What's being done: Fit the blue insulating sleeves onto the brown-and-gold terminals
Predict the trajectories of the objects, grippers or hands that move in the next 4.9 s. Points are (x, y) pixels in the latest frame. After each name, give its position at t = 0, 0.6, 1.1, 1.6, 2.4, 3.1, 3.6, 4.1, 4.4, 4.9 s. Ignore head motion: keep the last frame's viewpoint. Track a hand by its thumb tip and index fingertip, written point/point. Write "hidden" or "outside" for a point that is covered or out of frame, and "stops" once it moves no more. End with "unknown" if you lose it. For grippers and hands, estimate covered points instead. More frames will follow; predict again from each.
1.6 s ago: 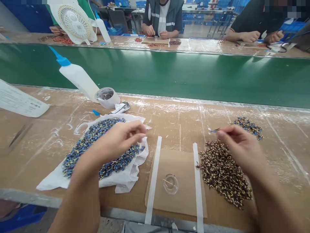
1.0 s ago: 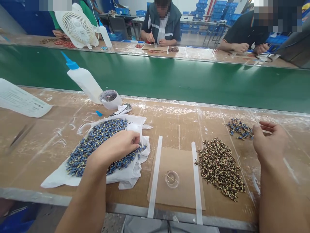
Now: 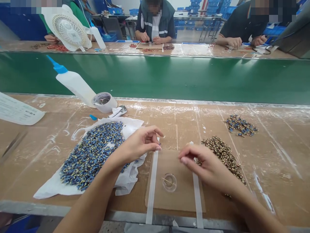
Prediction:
wooden toothpick: (167, 181) (169, 180) (171, 180) (185, 148) (183, 148) (182, 149) (182, 151) (168, 178) stops
small blue sleeve: (159, 144) (169, 149) (175, 152) stops
left hand: (161, 147)/(163, 141) (171, 149)/(172, 151) (177, 152)/(179, 153) (181, 154)/(181, 155) (180, 156)/(180, 156) (179, 157)/(181, 157) (179, 157)/(181, 157) (178, 154)/(180, 154) stops
right hand: (184, 159)/(182, 161) (168, 178)/(168, 180) (173, 176)/(176, 179) (191, 146)/(191, 144) (187, 148)/(185, 147) (185, 150)/(184, 151) (188, 151)/(187, 152) (182, 171)/(174, 163) (205, 141)/(202, 140) (199, 142)/(195, 143)

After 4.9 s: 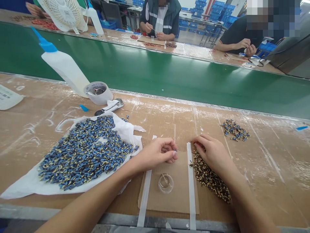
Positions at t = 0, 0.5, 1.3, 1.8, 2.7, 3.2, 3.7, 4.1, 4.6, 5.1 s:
brown-and-gold terminal: (191, 142) (193, 141) (181, 146) (180, 149) (178, 154) (182, 149) (181, 148) (181, 148) (178, 152) (178, 152)
left hand: (179, 154)/(178, 154) (177, 152)/(178, 151) (178, 149)/(178, 152) (175, 149)/(173, 152) (170, 154)/(171, 159) (176, 152)/(176, 154) (175, 152)/(172, 158) (176, 152)/(175, 159) (169, 157)/(171, 162) (167, 158)/(172, 162)
right hand: (197, 144)/(193, 144) (194, 143)/(192, 139) (182, 149)/(182, 149) (183, 153)/(182, 154) (181, 156)/(183, 162) (183, 153)/(184, 156) (183, 151)/(182, 149) (183, 151)/(182, 153) (180, 154)/(183, 160) (180, 154)/(182, 161)

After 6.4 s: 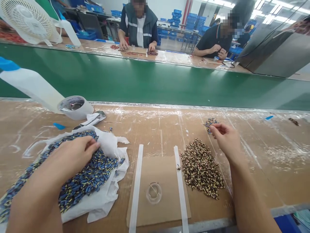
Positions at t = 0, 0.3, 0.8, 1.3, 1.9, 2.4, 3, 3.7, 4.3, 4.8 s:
wooden toothpick: (154, 189) (154, 189) (154, 189) (154, 189) (154, 189) (154, 189) (154, 189) (156, 189) (158, 189) (167, 155)
small blue sleeve: hidden hidden (93, 144) (141, 148) (156, 156) (160, 163) (160, 163) (161, 157) (160, 158) (162, 160)
right hand: (208, 128)/(208, 129) (221, 128)/(220, 125) (216, 127)/(214, 123) (202, 130)/(199, 128) (175, 152)/(172, 152) (165, 164)/(160, 164) (162, 163)/(161, 160) (151, 191)/(152, 194) (159, 176)/(161, 180) (173, 152)/(173, 150)

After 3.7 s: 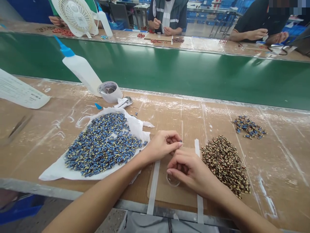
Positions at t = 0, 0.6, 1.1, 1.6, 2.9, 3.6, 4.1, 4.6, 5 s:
wooden toothpick: (175, 172) (177, 171) (188, 143) (187, 144) (174, 173) stops
brown-and-gold terminal: hidden hidden hidden hidden hidden (209, 140) (189, 140) (186, 141) (185, 144)
right hand: (170, 171)/(172, 174) (180, 160)/(181, 163) (195, 141)/(196, 139) (192, 142)/(192, 141) (183, 174)/(179, 170) (212, 139)/(212, 142) (190, 144)/(188, 143) (188, 144)/(187, 144) (187, 147)/(188, 150)

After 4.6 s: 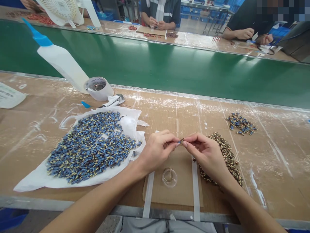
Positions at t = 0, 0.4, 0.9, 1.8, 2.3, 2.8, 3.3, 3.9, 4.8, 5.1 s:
small blue sleeve: (179, 143) (179, 145) (179, 150) (179, 144) (179, 146) (179, 148) (179, 149) (180, 144) (241, 122) hidden
brown-and-gold terminal: (182, 140) (181, 143) (181, 148) (182, 142) (182, 144) (182, 146) (181, 147) (182, 142) (243, 120) hidden
left hand: (178, 143)/(180, 144) (176, 143)/(176, 147) (174, 146)/(175, 153) (177, 145)/(176, 151) (174, 147)/(173, 155) (173, 149)/(173, 156) (172, 151)/(173, 156) (177, 147)/(176, 155) (117, 116)/(114, 119) (118, 133)/(115, 132)
right hand: (184, 144)/(183, 144) (184, 146)/(185, 150) (183, 149)/(187, 154) (184, 144)/(184, 144) (182, 147)/(185, 150) (182, 149)/(185, 154) (184, 149)/(187, 155) (183, 143)/(183, 147) (239, 121)/(239, 122) (247, 121)/(248, 122)

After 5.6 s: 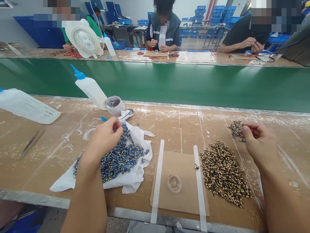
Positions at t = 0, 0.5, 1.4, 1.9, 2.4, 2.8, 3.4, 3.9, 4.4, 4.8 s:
wooden toothpick: (175, 180) (175, 180) (175, 181) (175, 181) (176, 181) (177, 181) (188, 163) (186, 154) (185, 155) (183, 155)
small blue sleeve: (121, 129) (163, 144) (180, 153) (180, 152) (180, 153) (180, 156) (181, 159) stops
left hand: (121, 129)/(121, 130) (165, 144)/(166, 139) (180, 153)/(182, 152) (180, 153)/(184, 153) (181, 155)/(184, 152) (181, 158)/(181, 157) (183, 162)/(181, 161) stops
right hand: (242, 127)/(242, 125) (214, 135)/(211, 133) (176, 175)/(177, 178) (176, 178)/(176, 181) (178, 176)/(175, 180) (178, 176)/(176, 180) (192, 158)/(189, 159) (191, 153)/(190, 152) (189, 154)/(188, 154) (189, 156)/(187, 157)

